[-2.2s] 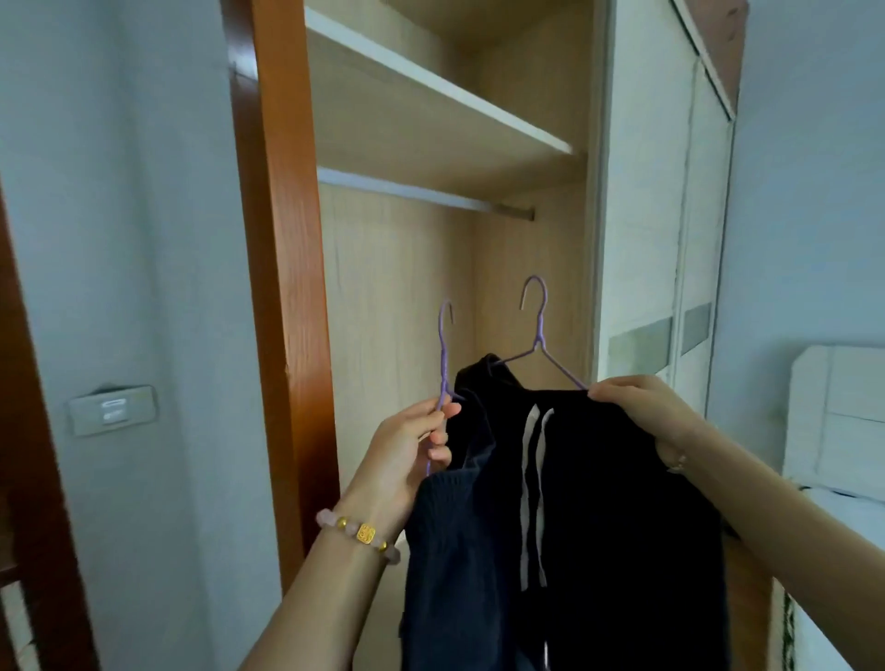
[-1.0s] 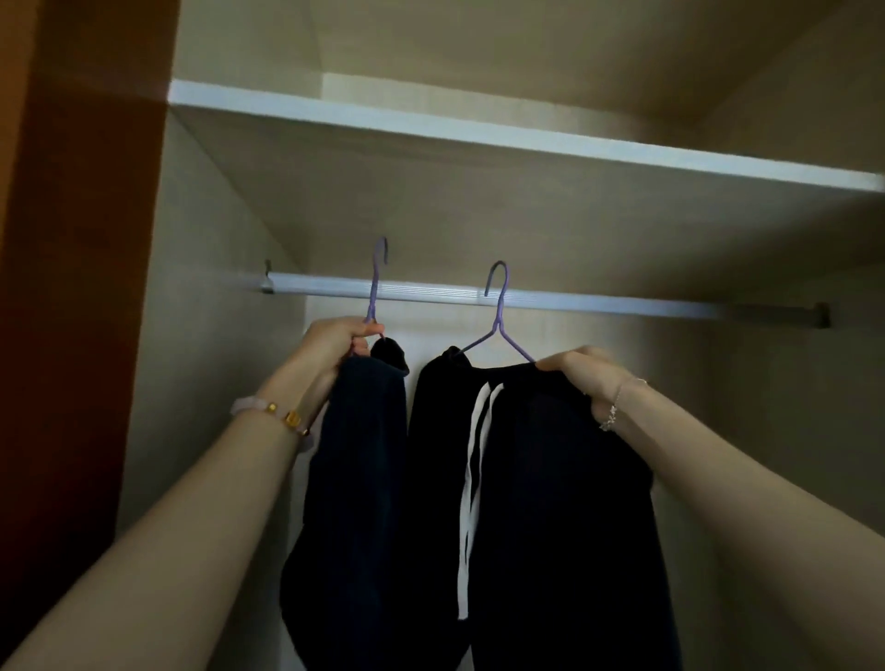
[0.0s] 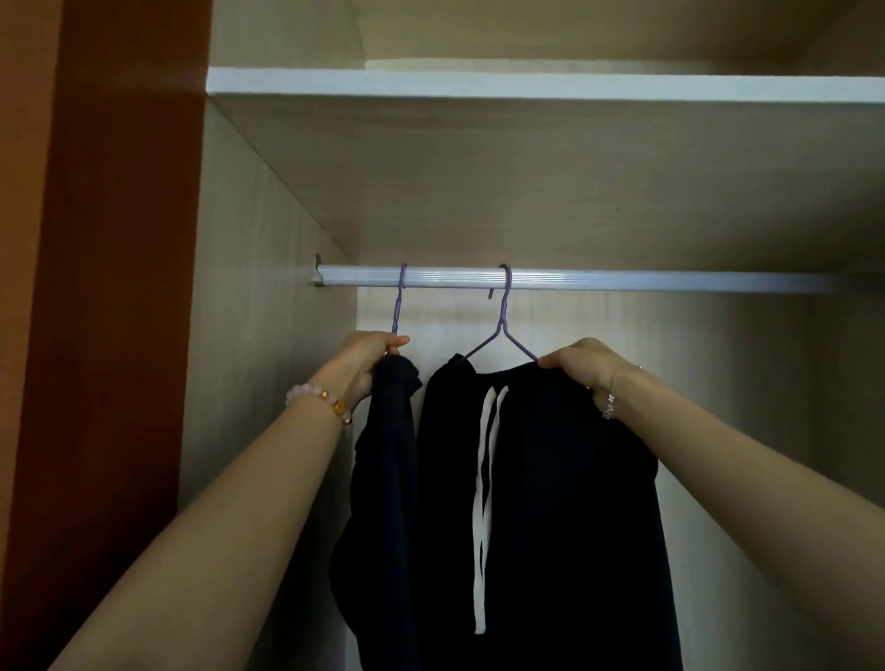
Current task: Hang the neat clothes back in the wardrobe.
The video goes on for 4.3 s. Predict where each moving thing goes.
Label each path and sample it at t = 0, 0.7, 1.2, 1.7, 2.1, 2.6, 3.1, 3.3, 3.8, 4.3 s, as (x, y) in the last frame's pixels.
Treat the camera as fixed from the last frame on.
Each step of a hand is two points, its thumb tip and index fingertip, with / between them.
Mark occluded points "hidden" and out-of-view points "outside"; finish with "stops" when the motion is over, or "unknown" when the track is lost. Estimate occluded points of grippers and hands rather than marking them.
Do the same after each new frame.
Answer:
navy pants on purple hanger: (380, 512) (448, 640) (451, 613) hidden hidden hidden hidden hidden hidden hidden
black drawstring pants on purple hanger: (539, 512) (573, 629) outside outside hidden hidden hidden hidden hidden hidden
left hand: (405, 344)/(408, 346) (458, 456)/(434, 420) outside unknown
right hand: (538, 365)/(545, 369) (583, 456)/(575, 446) outside unknown

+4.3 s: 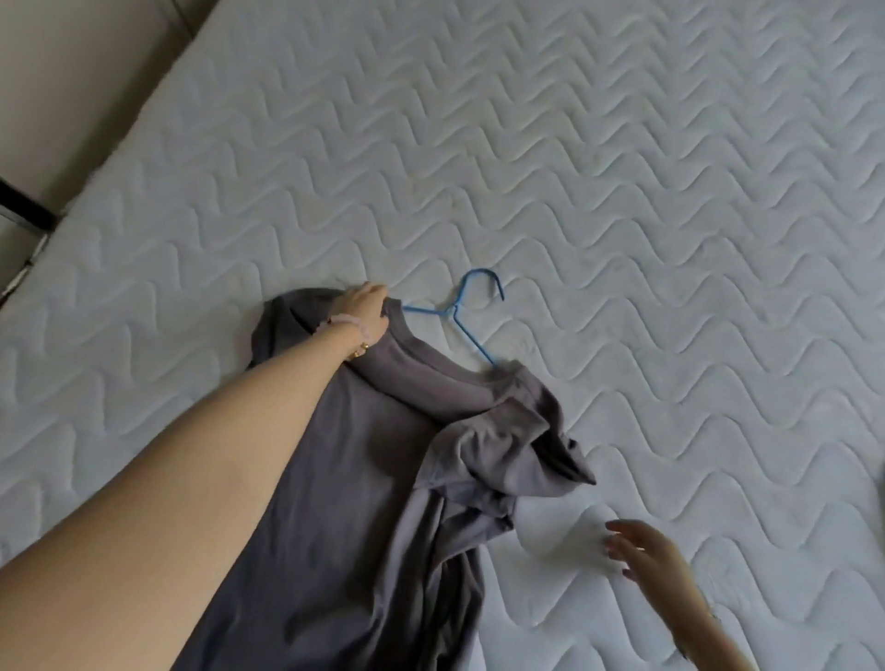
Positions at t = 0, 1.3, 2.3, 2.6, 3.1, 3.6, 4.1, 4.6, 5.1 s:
gray T-shirt on blue hanger: (373, 498) (727, 643) (707, 510) (719, 510) (720, 505) outside hidden hidden hidden
left hand: (384, 311)/(385, 293) outside (766, 362)/(750, 368) (753, 349)/(759, 367) (762, 357)/(780, 374) outside unknown
right hand: (607, 548)/(600, 537) outside outside outside outside outside unknown

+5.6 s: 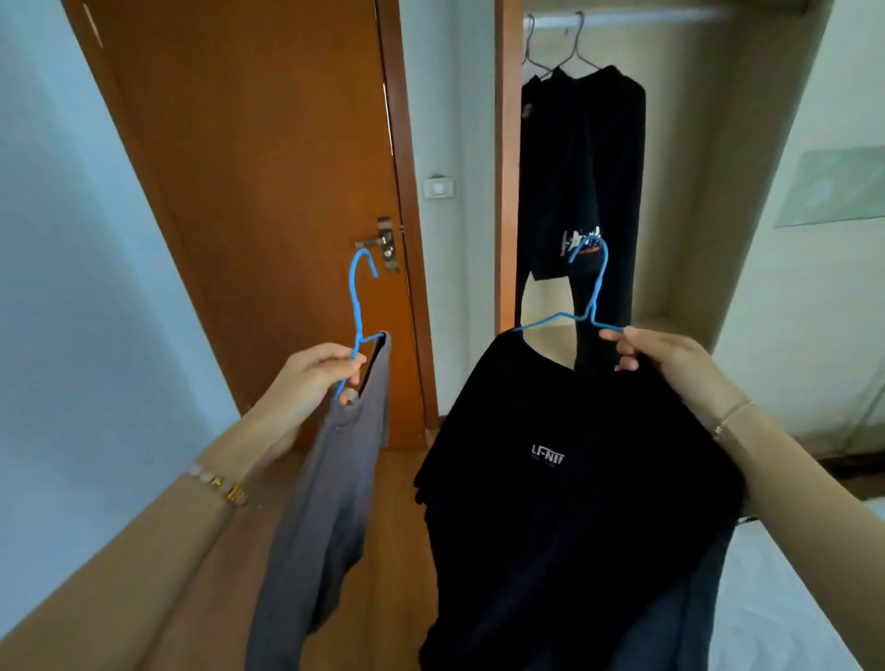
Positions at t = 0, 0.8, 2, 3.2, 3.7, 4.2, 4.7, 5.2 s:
gray T-shirt on blue hanger: (321, 519) (493, 333) (670, 188) (642, 141) (653, 145) (656, 162) (646, 159) (646, 159)
black logo T-shirt on blue hanger: (581, 505) (602, 325) (724, 157) (694, 104) (694, 112) (701, 117) (681, 65) (681, 65)
left hand: (356, 363)/(369, 367) (520, 268)/(532, 259) (681, 144)/(690, 138) (644, 56)/(650, 54) (659, 65)/(662, 62) (668, 91)/(669, 83) (603, 86)/(622, 79) (561, 100)/(571, 95)
right hand: (621, 323)/(601, 347) (642, 247)/(638, 258) (737, 128)/(724, 145) (686, 47)/(676, 50) (684, 54)/(675, 57) (695, 82)/(689, 75) (645, 57)/(638, 53) (629, 73)/(631, 61)

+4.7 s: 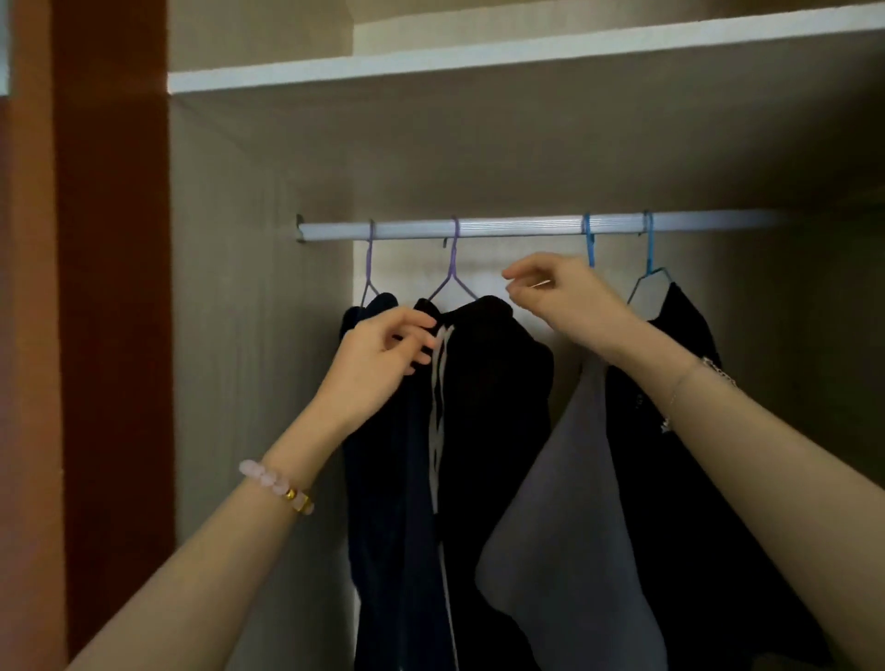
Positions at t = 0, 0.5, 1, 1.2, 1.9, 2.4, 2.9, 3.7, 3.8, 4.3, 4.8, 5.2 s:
navy pants on purple hanger: (391, 498) (391, 498) (380, 454) (362, 452) (350, 440) (358, 428) (410, 395) stops
black drawstring pants on purple hanger: (484, 457) (484, 457) (483, 432) (457, 437) (484, 439) (512, 422) (516, 392) stops
gray T-shirt on blue hanger: (570, 540) (570, 540) (570, 540) (570, 540) (570, 540) (570, 540) (618, 473) (634, 486) (635, 488) (647, 462) (645, 452) (634, 453)
black logo T-shirt on blue hanger: (698, 519) (698, 519) (698, 519) (698, 519) (698, 519) (698, 519) (698, 519) (756, 456) (763, 460) (795, 449) (802, 455) (810, 457)
left hand: (404, 339)/(436, 331) (337, 357)/(350, 350) (394, 313)/(370, 299) (372, 320)/(373, 313) (346, 330)/(359, 309) (389, 298)/(385, 254) (648, 327)/(620, 305) (655, 340)/(632, 315) (654, 340)/(630, 313) (668, 349)/(644, 318) (639, 340)/(659, 325) (643, 315)/(643, 313)
right hand: (509, 287)/(494, 277) (511, 311)/(524, 290) (486, 329)/(488, 326) (463, 323)/(479, 307) (506, 328)/(506, 299) (531, 321)/(543, 295) (665, 325)/(679, 307) (853, 323)/(841, 314) (863, 325)/(855, 316) (862, 329)/(856, 320) outside/(877, 326) outside/(873, 325)

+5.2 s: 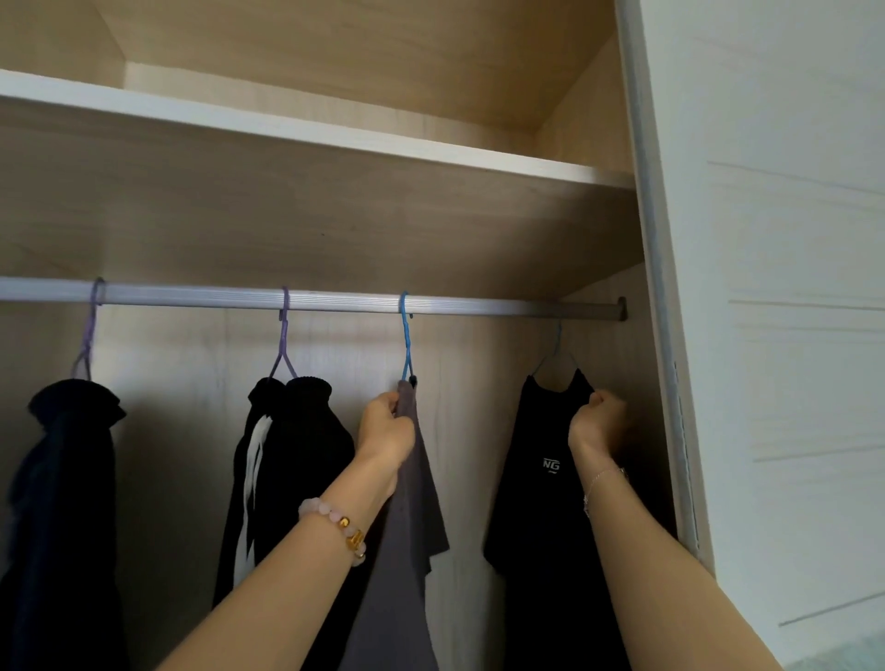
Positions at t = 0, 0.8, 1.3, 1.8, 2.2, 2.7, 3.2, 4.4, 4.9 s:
black drawstring pants on purple hanger: (283, 491) (283, 491) (283, 491) (295, 531) (261, 546) (255, 561) (278, 580) (266, 611) (266, 611)
gray T-shirt on blue hanger: (401, 553) (436, 545) (465, 541) (412, 543) (463, 554) (487, 553) (453, 591) (457, 634) (457, 634)
black logo T-shirt on blue hanger: (550, 526) (573, 515) (572, 518) (580, 475) stops
white sliding wardrobe door: (781, 374) (781, 374) (781, 374) (781, 374) (781, 374) (781, 374) (781, 374) outside (818, 618)
left hand: (411, 398)/(415, 394) (452, 425)/(460, 396) (466, 411)/(478, 391) (333, 412)/(304, 367) (274, 413)/(270, 387) (265, 411)/(266, 384) (283, 419)/(285, 391) unknown
right hand: (598, 409)/(587, 397) (579, 393)/(575, 392) (572, 393)/(586, 383) (405, 399)/(414, 396) (462, 420)/(452, 414) (484, 426)/(458, 413) (458, 433)/(437, 407) outside/(773, 597) outside/(702, 626)

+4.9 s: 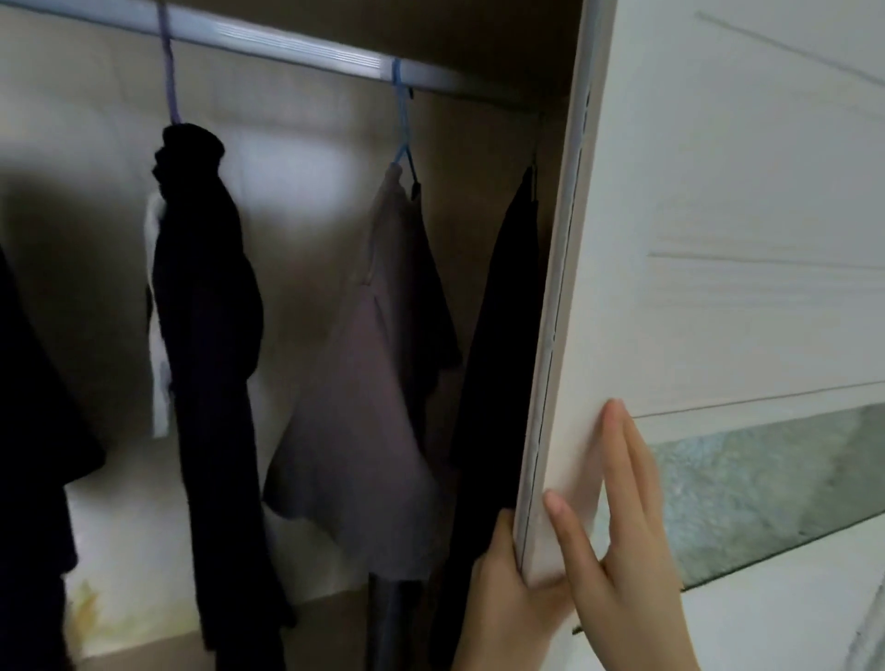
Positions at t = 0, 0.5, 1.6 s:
white sliding wardrobe door: (719, 387) outside hidden
right hand: (549, 494)/(604, 396) (110, 604)/(152, 460) outside

